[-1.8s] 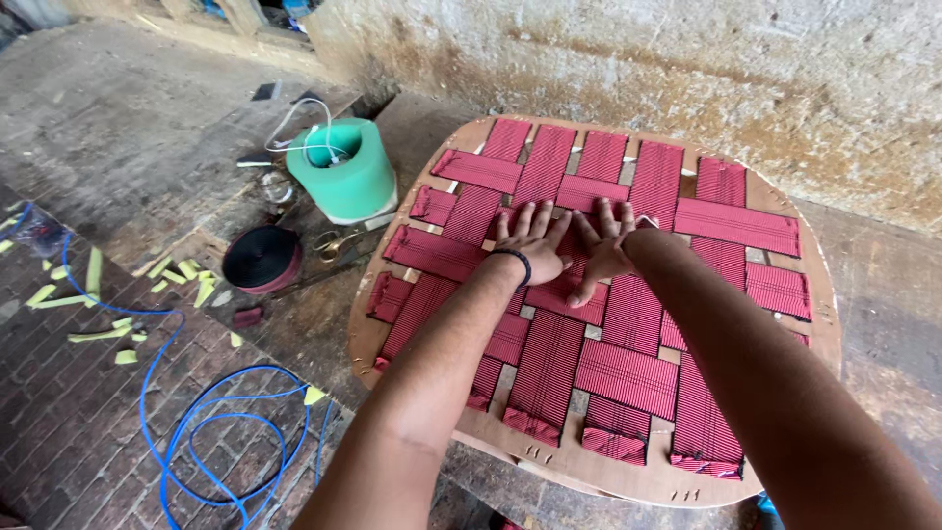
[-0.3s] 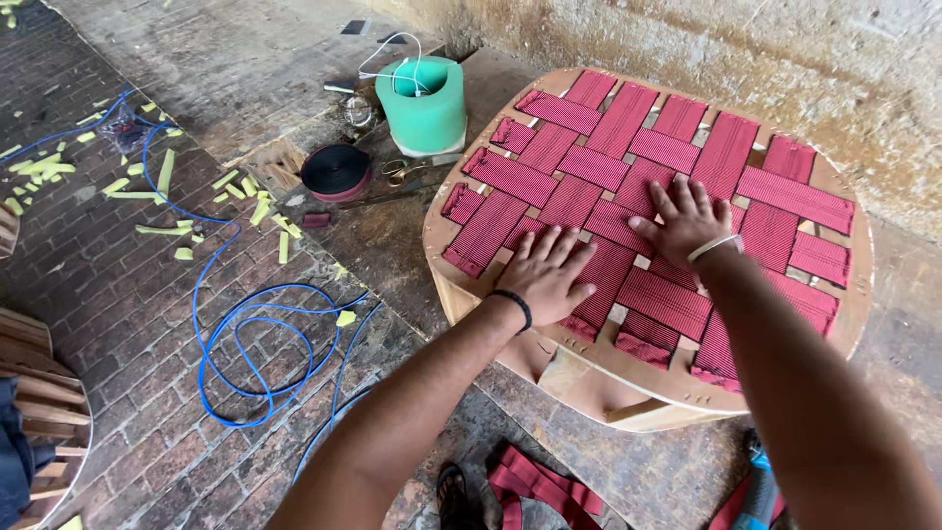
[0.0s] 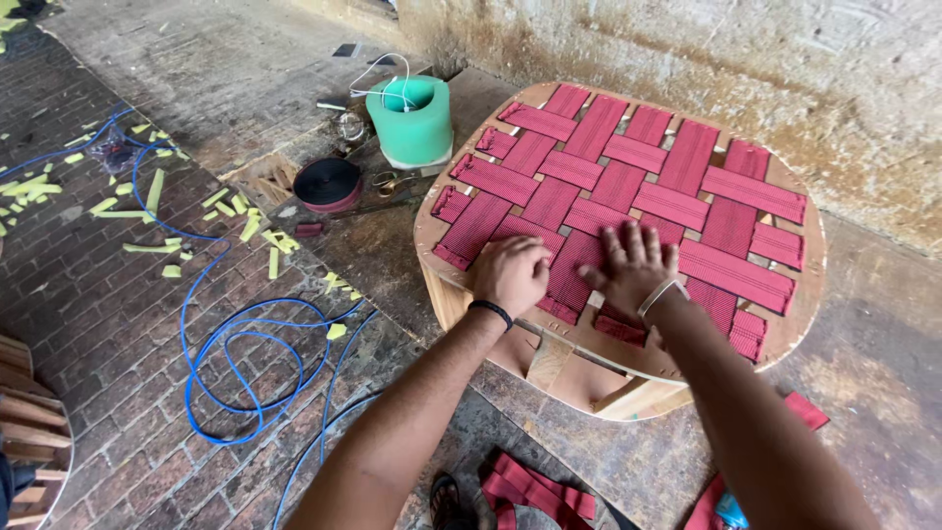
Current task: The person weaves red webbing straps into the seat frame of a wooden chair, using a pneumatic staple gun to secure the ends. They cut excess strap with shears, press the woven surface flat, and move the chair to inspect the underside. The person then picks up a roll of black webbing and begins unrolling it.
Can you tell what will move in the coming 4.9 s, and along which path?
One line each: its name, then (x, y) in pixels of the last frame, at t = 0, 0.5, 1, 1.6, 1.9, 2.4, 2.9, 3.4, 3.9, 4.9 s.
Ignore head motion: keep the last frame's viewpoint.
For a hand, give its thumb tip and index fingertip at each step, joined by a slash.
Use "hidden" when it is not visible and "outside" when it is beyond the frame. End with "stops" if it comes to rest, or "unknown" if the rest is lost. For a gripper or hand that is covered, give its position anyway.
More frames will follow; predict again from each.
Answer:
wooden seat with red woven webbing: (618, 228) (618, 228) (618, 228) (625, 219) (621, 227) (628, 280) (637, 309) (621, 296) (612, 317) (534, 316)
left hand: (550, 261)/(549, 246) (532, 236)/(509, 200) (510, 225)/(482, 188) (455, 203)/(433, 201) (448, 216)/(424, 214) (513, 413)/(474, 402) (539, 427)/(536, 426) (513, 270)/(500, 234) (512, 309)/(489, 281) (444, 421)/(409, 437)
right hand: (579, 266)/(605, 225) (543, 322)/(591, 262) (542, 336)/(587, 265) (549, 331)/(594, 268) (567, 343)/(599, 296) (734, 362)/(747, 312) (625, 312)/(657, 264) (601, 260)/(646, 230) (589, 279)/(638, 253) (487, 330)/(519, 307)

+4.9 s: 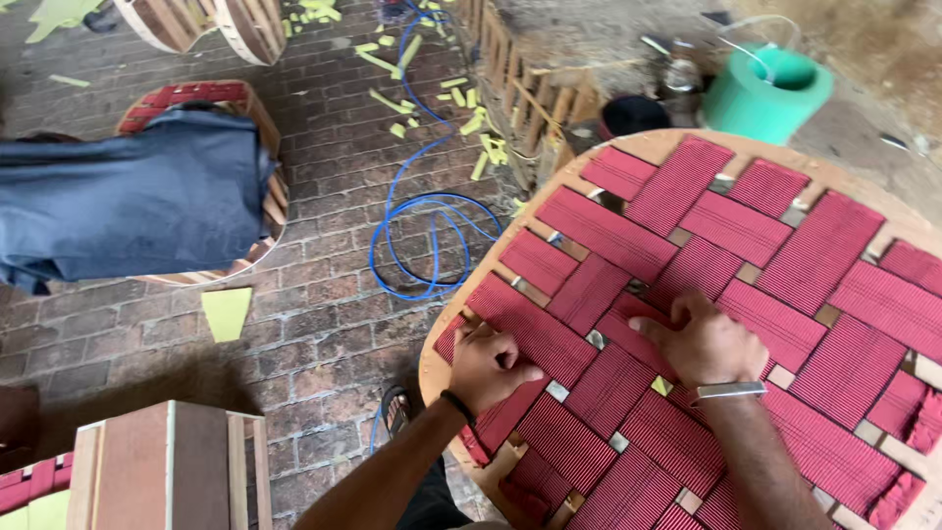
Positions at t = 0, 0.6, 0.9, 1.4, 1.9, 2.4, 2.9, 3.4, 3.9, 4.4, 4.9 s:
wooden seat with red woven webbing: (692, 346) (380, 62) outside outside outside outside outside outside (151, 40) (147, 28) (159, 36)
left hand: (537, 376)/(502, 367) (366, 213)/(333, 217) (318, 123)/(291, 125) (274, 27)/(254, 34) outside outside (63, 13)/(21, 9) (156, 106)/(144, 115) (166, 127)/(150, 132) stops
right hand: (631, 327)/(678, 328) (421, 149)/(455, 139) (362, 72)/(390, 70) outside outside outside outside (172, 46)/(181, 48) (198, 82)/(202, 82) (198, 77)/(202, 72) (201, 78)/(205, 74)

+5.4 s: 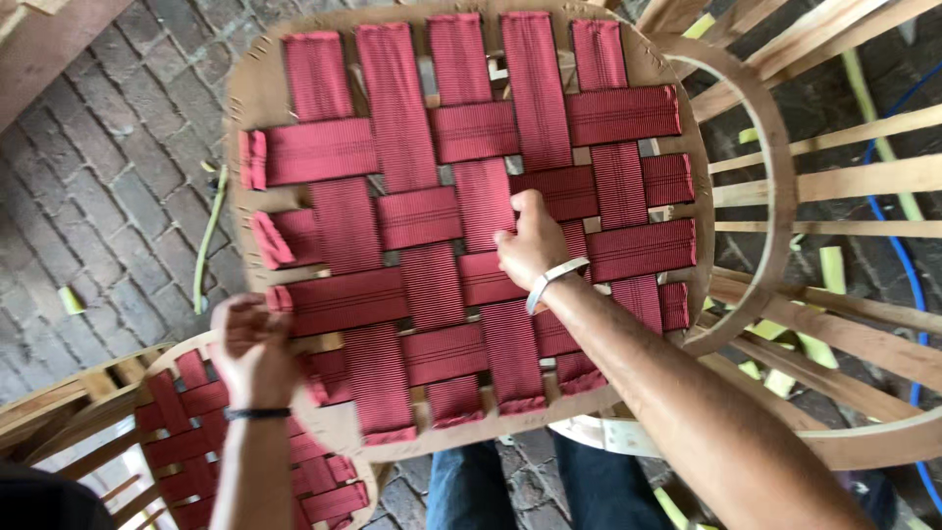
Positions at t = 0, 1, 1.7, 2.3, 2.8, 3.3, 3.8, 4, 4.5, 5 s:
wooden seat with red woven webbing: (471, 228) (566, 126) (524, 64) (110, 136) stops
left hand: (288, 315)/(261, 299) (446, 232)/(439, 210) (466, 243)/(459, 230) (424, 262)/(428, 254) (313, 197)/(323, 192) (306, 133)/(315, 123) (282, 169)/(285, 158) (198, 297)/(194, 283) outside outside
right hand: (501, 229)/(516, 204) (587, 157)/(591, 146) (567, 140)/(568, 142) (520, 225)/(513, 210) (517, 174)/(513, 165) (602, 42)/(602, 35) outside (353, 30)/(346, 32) (71, 428)/(75, 427) outside

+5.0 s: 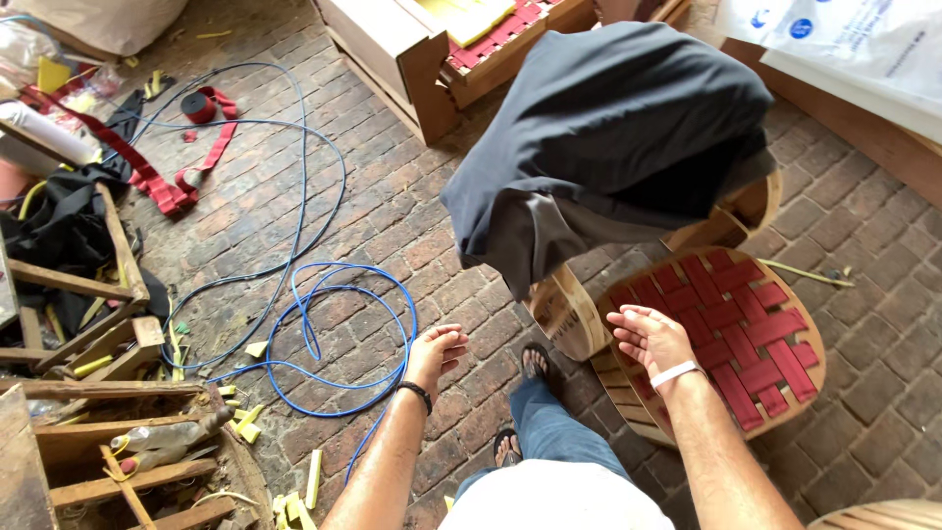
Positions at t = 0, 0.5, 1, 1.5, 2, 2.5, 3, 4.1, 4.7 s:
dark grey fabric: (611, 140) (611, 140) (611, 140) (589, 199) (588, 226) (588, 187) (617, 253) (603, 493) outside
left hand: (454, 334)/(458, 329) (458, 233)/(462, 231) (459, 190)/(463, 192) (510, 173)/(509, 167) (510, 169)/(518, 182) (540, 41)/(570, 70) (535, 1)/(619, 16) (698, 301)/(740, 341) outside
right hand: (632, 312)/(625, 308) (604, 218)/(599, 217) (575, 200)/(572, 203) (600, 250)/(614, 267) (599, 302)/(584, 300) (582, 291)/(571, 296) (536, 301)/(532, 305) (529, 453)/(531, 452) outside

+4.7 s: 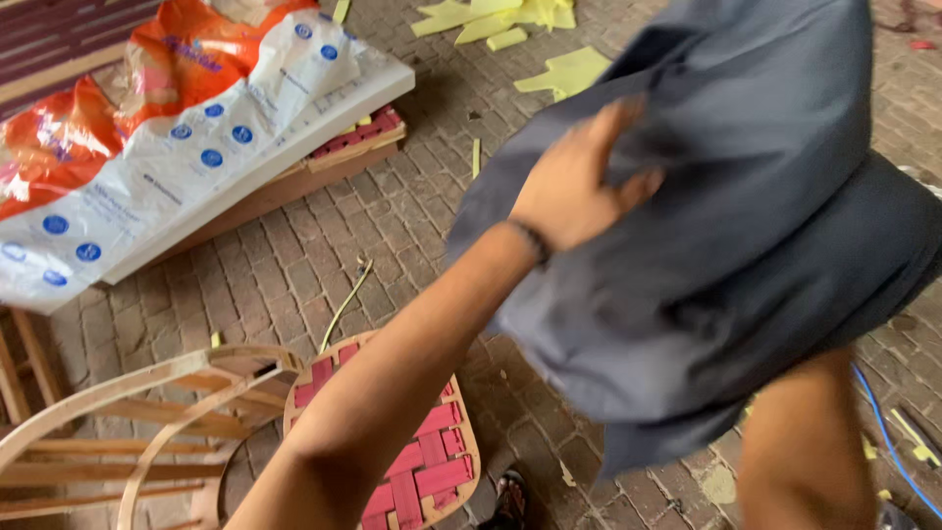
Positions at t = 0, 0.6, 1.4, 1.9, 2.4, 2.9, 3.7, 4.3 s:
dark grey fabric: (706, 221) (665, 173) stops
curved slatted wooden chair back frame: (132, 442) (132, 442) (132, 442) (132, 442) (318, 161) (334, 213) (341, 304) (313, 291)
left hand: (646, 182)/(628, 111) (497, 309)/(492, 303) (364, 308)/(362, 306) (266, 298)/(266, 295) (232, 272)/(235, 271) (215, 321)/(223, 319) (238, 305)/(246, 307) (227, 323)/(235, 325)
right hand: (671, 418)/(670, 413) (546, 242)/(543, 242) (360, 216)/(361, 220) (282, 226)/(283, 227) (297, 241)/(314, 225) (335, 272)/(348, 265) (340, 367)/(349, 353) (319, 354)/(334, 339)

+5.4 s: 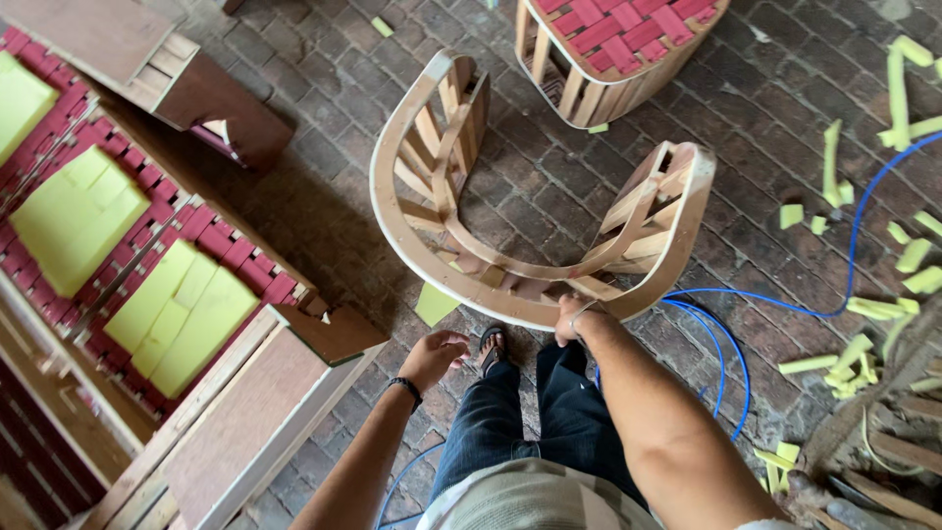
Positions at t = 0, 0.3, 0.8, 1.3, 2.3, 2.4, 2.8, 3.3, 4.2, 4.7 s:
curved slatted wooden chair back frame: (493, 250) (510, 237) (497, 210) (492, 236) (458, 243) (458, 238) (438, 171) stops
left hand: (462, 346)/(466, 341) (494, 307)/(498, 303) (502, 260)/(446, 231) (461, 286)/(433, 244) (441, 332)/(433, 311) (454, 342)/(450, 324) (590, 372)/(591, 361) outside outside outside
right hand: (562, 344)/(568, 304) (554, 340)/(554, 303) (572, 287)/(580, 255) (551, 320)/(565, 279) (556, 360)/(561, 353) (587, 371)/(593, 364) (715, 479)/(710, 464) outside outside outside

